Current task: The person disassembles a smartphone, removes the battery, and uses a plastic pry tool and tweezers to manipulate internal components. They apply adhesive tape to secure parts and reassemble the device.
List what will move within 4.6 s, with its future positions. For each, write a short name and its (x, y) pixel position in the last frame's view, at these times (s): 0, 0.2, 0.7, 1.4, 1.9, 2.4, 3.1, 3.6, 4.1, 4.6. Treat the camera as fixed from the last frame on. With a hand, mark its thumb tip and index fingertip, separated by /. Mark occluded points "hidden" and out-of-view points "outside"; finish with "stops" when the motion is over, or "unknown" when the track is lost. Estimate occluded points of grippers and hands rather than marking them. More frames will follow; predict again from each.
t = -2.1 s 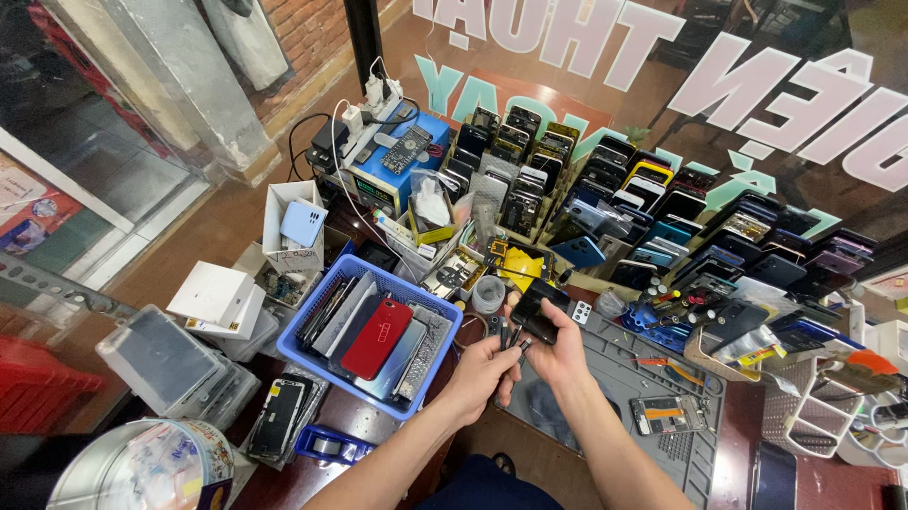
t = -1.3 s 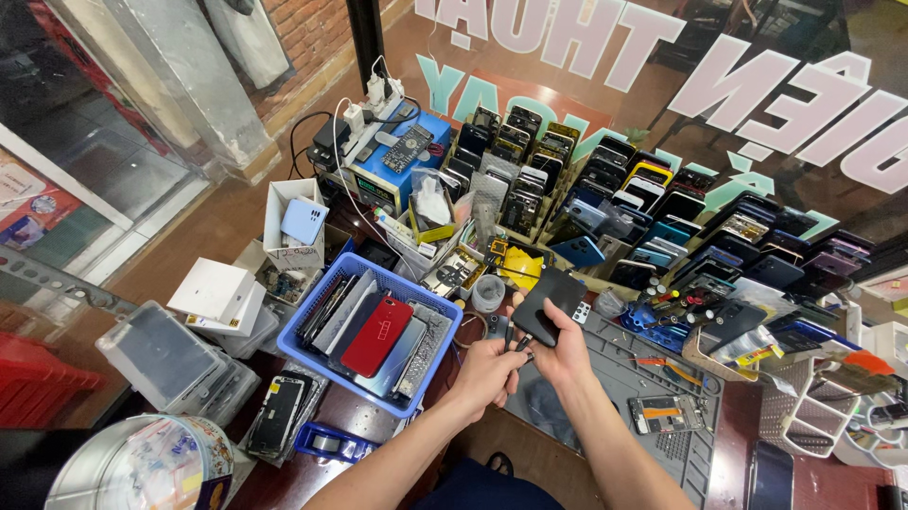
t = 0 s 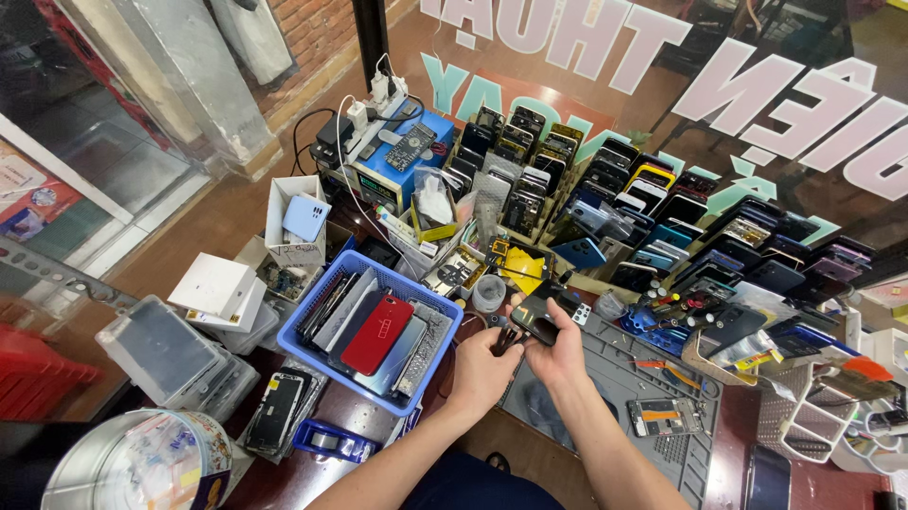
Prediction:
smartphone body: (545, 312) (546, 310) (547, 311) (536, 322) (542, 315) (546, 310) (554, 306) (562, 321) (561, 307) (550, 302)
black multi-head charging cable: (505, 339) (508, 341) (517, 345) (504, 333) (503, 328) (505, 330) (516, 339) (538, 333) (534, 320) (521, 326)
left hand: (521, 347)/(517, 348) (517, 346)/(513, 339) (516, 352)/(516, 341) (517, 335)/(511, 330) (520, 334)/(523, 333) (521, 333)/(522, 336) (526, 337)/(521, 340) (546, 340)/(539, 335) (544, 333)/(540, 329) (537, 338)/(529, 334)
right hand: (551, 299)/(525, 297) (549, 300)/(524, 295) (545, 302)/(522, 298) (556, 307)/(536, 303) (558, 300)/(533, 297) (553, 297)/(523, 295) (552, 299)/(528, 293) (562, 309)/(540, 310) (573, 297)/(541, 299) (584, 284)/(532, 284)

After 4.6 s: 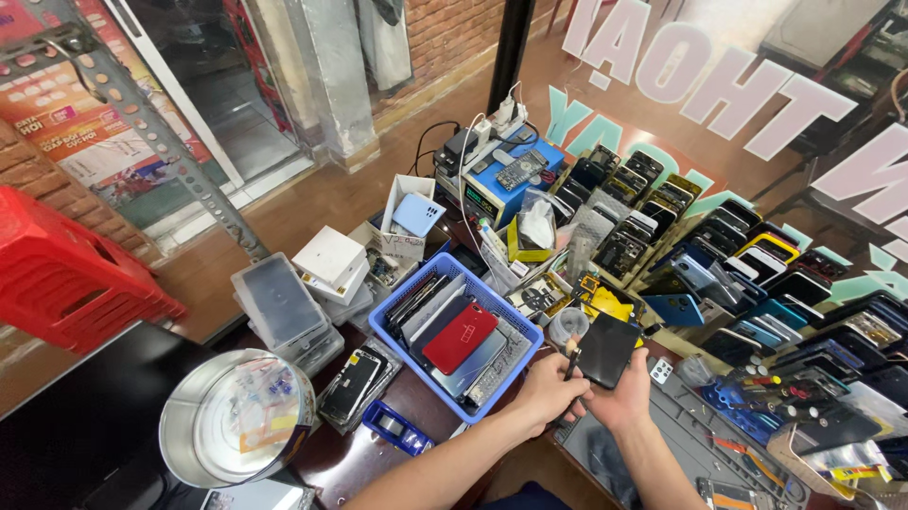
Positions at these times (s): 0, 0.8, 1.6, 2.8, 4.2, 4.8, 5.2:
smartphone body: (606, 350) (605, 349) (595, 347) (590, 338) (589, 340) (587, 340) (591, 346)
black multi-head charging cable: (572, 366) (557, 377) (546, 378) stops
left hand: (587, 383)/(579, 376) (576, 391)/(578, 391) (567, 390)/(566, 390) (570, 378)/(560, 387) (571, 384)/(551, 387) stops
right hand: (647, 341)/(592, 328) (642, 348)/(592, 326) (632, 340)/(566, 329) (630, 337)/(579, 320) (627, 336)/(573, 322) (624, 337)/(574, 322) (627, 341)/(581, 326)

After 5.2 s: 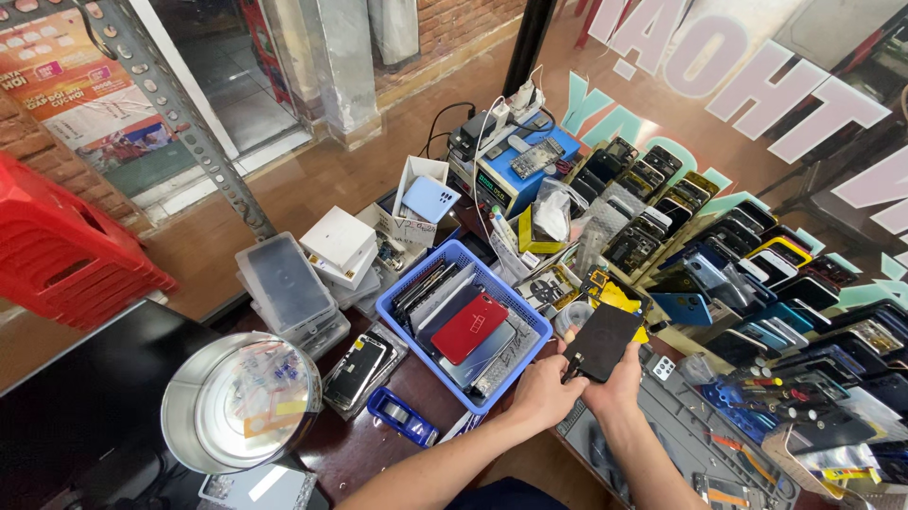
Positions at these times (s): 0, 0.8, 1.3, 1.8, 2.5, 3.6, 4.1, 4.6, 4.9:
smartphone body: (603, 341) (604, 342) (623, 336) (675, 440) outside outside outside outside outside
black multi-head charging cable: (570, 371) (573, 373) (587, 380) (594, 382) (610, 417) hidden hidden hidden hidden
left hand: (587, 381)/(569, 379) (587, 381)/(570, 382) (591, 391)/(574, 389) (583, 396)/(579, 391) outside outside outside outside outside
right hand: (640, 339)/(594, 321) (641, 340)/(594, 323) (661, 340)/(620, 318) (721, 449)/(668, 416) outside outside outside outside outside

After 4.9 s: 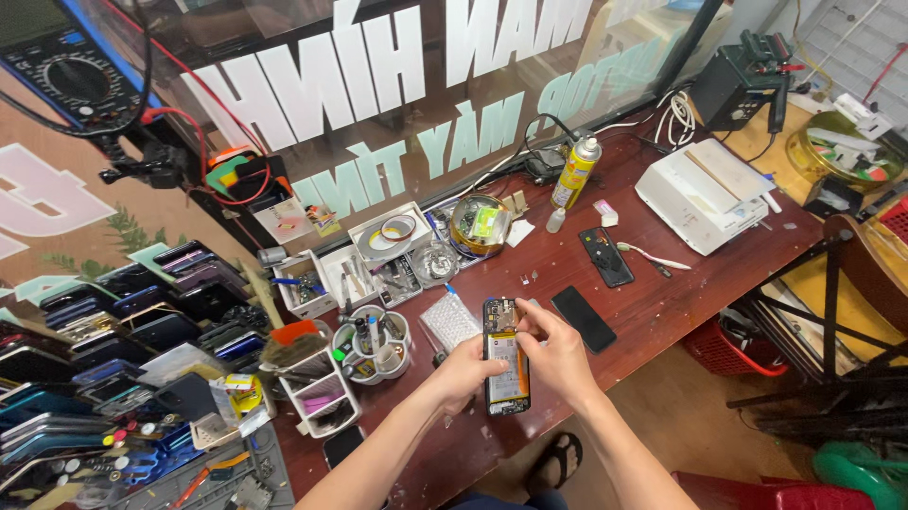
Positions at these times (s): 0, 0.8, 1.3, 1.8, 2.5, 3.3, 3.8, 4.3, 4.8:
smartphone body: (505, 356) (679, 251) (674, 213) (666, 176) (658, 174) (674, 202) (689, 183) (695, 176) (682, 179)
white and yellow phone battery: (506, 366) (693, 251) (686, 214) (680, 168) (700, 135) (633, 230) hidden hidden hidden
left hand: (506, 365)/(515, 346) (651, 230)/(690, 243) (653, 198)/(675, 214) (639, 163)/(661, 177) (643, 151)/(648, 159) (647, 194)/(669, 181) (665, 173)/(684, 160) (675, 163)/(690, 155) (656, 171)/(681, 164)
right hand: (520, 335)/(519, 302) (709, 279)/(710, 266) (696, 240)/(700, 227) (695, 203)/(684, 180) (701, 167)/(703, 156) (629, 229)/(623, 217) (692, 158)/(687, 137) (698, 155)/(682, 144) (706, 151)/(711, 146)

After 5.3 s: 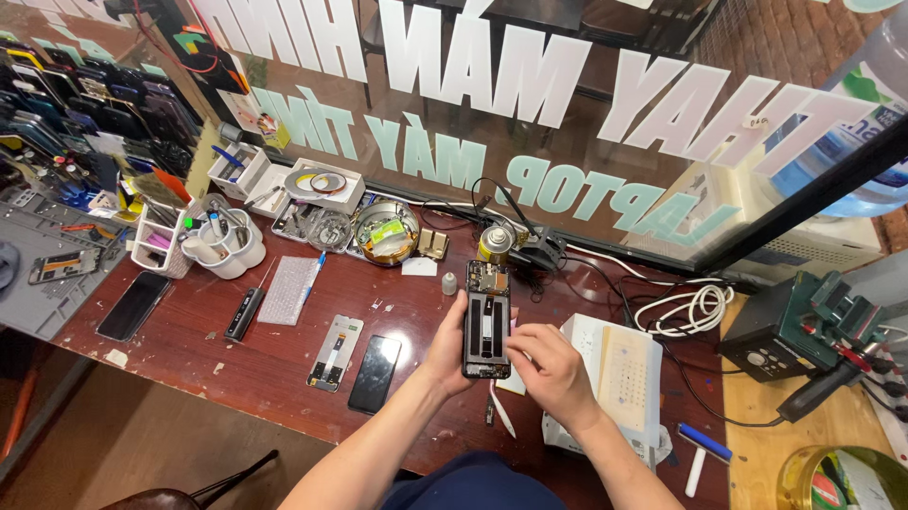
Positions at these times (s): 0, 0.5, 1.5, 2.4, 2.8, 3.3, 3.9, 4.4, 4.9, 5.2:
smartphone body: (487, 320) (492, 321) (499, 336) (495, 362) (493, 362) (491, 359) (489, 354) (480, 338) (432, 343) (447, 362)
phone display panel: hidden hidden hidden (498, 363) (497, 361) (504, 356) (504, 360) (531, 361) (549, 371) (556, 372)
left hand: (459, 290)/(509, 306) (472, 289)/(512, 312) (510, 321)/(500, 306) (487, 350)/(523, 347) (486, 344)/(521, 345) (507, 354)/(502, 314) (504, 343)/(495, 309) (493, 333)/(481, 300) (442, 362)/(422, 331) (449, 385)/(434, 344)
right hand: (510, 350)/(509, 338) (502, 368)/(501, 360) (505, 358)/(508, 335) (535, 316)/(534, 307) (538, 317)/(539, 311) (512, 331)/(523, 294) (516, 330)/(526, 296) (542, 326)/(546, 300) (574, 336)/(569, 328) (591, 347)/(584, 337)

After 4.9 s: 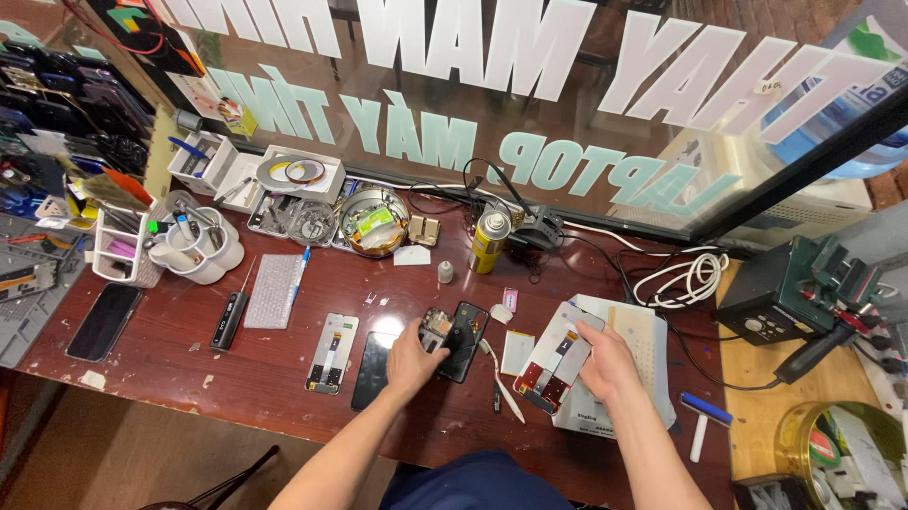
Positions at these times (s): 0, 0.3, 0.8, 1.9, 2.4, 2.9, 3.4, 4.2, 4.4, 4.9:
smartphone body: (433, 334) (448, 351) (429, 360) stops
phone display panel: (558, 357) (566, 358) (606, 367) (640, 357) (634, 358) (632, 360) (632, 355) (639, 347) (635, 343) (627, 332)
left hand: (446, 354)/(422, 324) (454, 376)/(435, 335) (547, 358)/(550, 358) (634, 348)/(638, 340) (630, 345)/(635, 339) (629, 344)/(635, 339) (627, 339)/(637, 332) (634, 326)/(636, 296) (640, 329)/(643, 318) (616, 366)/(616, 361)
right hand: (582, 320)/(575, 312) (601, 331)/(592, 321) (641, 340)/(631, 333) (678, 321)/(676, 315) (678, 321)/(676, 319) (678, 322)/(676, 324) (711, 332)/(715, 309) (651, 333)/(641, 334) (645, 330)/(633, 327) (635, 320)/(630, 317)

